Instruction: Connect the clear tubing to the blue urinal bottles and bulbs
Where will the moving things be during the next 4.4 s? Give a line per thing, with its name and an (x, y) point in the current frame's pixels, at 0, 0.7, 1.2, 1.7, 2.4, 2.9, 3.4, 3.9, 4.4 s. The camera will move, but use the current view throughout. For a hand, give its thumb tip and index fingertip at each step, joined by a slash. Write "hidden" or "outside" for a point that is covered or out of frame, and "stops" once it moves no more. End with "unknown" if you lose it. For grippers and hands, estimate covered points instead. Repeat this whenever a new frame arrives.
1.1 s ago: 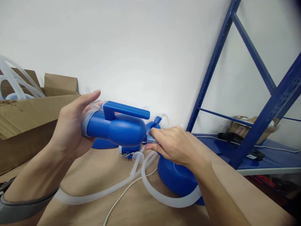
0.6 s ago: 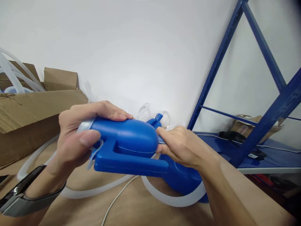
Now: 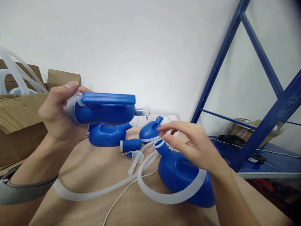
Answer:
blue urinal bulb with handle and clear lid: (103, 110) (118, 117) (123, 120) (117, 120) (115, 119) (115, 112) (115, 107) (118, 111) (120, 113)
clear corrugated tubing with cap: (165, 198) (156, 208) (155, 209) (153, 213) (160, 207) (165, 206) (162, 213) (158, 213) (158, 213)
left hand: (70, 82)/(94, 94) (90, 92)/(109, 103) (101, 102)/(117, 111) (101, 98)/(111, 108) (102, 98)/(111, 106) unknown
right hand: (161, 134)/(157, 127) (151, 122)/(146, 128) (147, 124)/(146, 135) (144, 127)/(143, 138) (152, 127)/(148, 136) (157, 122)/(163, 129) (148, 128)/(156, 134) stops

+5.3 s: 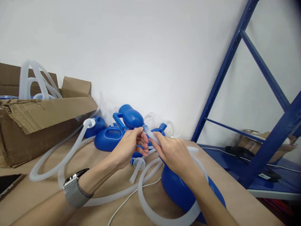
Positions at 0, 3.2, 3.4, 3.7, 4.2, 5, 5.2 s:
blue urinal bulb with handle and clear lid: (130, 118) (87, 152) stops
clear corrugated tubing with cap: (164, 222) (137, 143) (133, 138) (121, 138) (124, 139) (125, 151) (129, 149)
large blue urinal bottle: (189, 191) (189, 187) (189, 187) (188, 187) (184, 187) stops
left hand: (144, 127)/(147, 142) (137, 142)/(135, 128) (136, 143)/(134, 130) (135, 136)/(128, 132) (128, 119)/(124, 115) (133, 140)/(135, 130) (135, 140)/(138, 128)
right hand: (152, 140)/(156, 141) (172, 163)/(168, 142) (171, 167)/(164, 148) (170, 168)/(163, 148) (164, 166)/(160, 148) stops

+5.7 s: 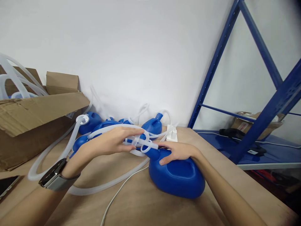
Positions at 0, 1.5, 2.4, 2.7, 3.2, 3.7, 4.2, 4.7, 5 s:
clear corrugated tubing with cap: (118, 127) (124, 135) (124, 152) (124, 158) (122, 180) (119, 173) (118, 139) stops
large blue urinal bottle: (177, 174) (176, 177) (176, 182) (176, 183) (176, 181) (178, 186) (180, 191) stops
left hand: (137, 147)/(144, 133) (146, 165)/(151, 147) unknown
right hand: (160, 164)/(149, 142) (155, 168)/(152, 159) (157, 174)/(141, 147) (157, 174)/(142, 141) (157, 173)/(140, 144) (157, 174)/(141, 141) (153, 170)/(142, 152) (152, 169)/(142, 158) (152, 169)/(143, 150)

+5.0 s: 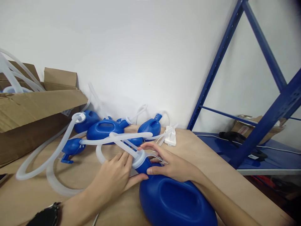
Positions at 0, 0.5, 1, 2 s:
clear corrugated tubing with cap: (114, 138) (113, 139) (103, 143) (112, 140)
left hand: (143, 175)/(131, 154) (140, 178)/(131, 154) (152, 156)/(146, 151) (153, 162)/(144, 166)
right hand: (147, 173)/(139, 151) (146, 174)/(139, 152) (158, 162)/(148, 150) (157, 178)/(144, 164)

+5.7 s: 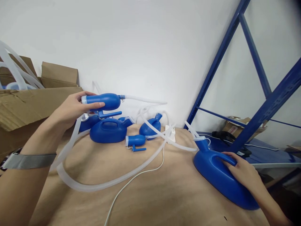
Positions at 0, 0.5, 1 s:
blue urinal bulb with handle and clear lid: (103, 102) (108, 105) (128, 121)
clear corrugated tubing with cap: (151, 124) (152, 126) (173, 135)
large blue urinal bottle: (223, 176) (224, 172) (215, 163)
left hand: (106, 105)/(97, 97) (110, 105)/(102, 96) (130, 123)/(125, 111)
right hand: (222, 156)/(221, 154) (226, 154)/(227, 152) (214, 146)/(216, 139)

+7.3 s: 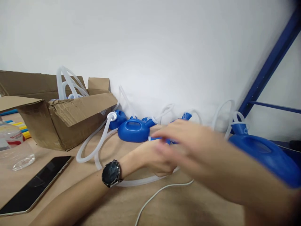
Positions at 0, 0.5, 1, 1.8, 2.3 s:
slim blue urinal bulb with handle: (159, 138) (159, 138) (159, 138) (159, 145) (163, 125)

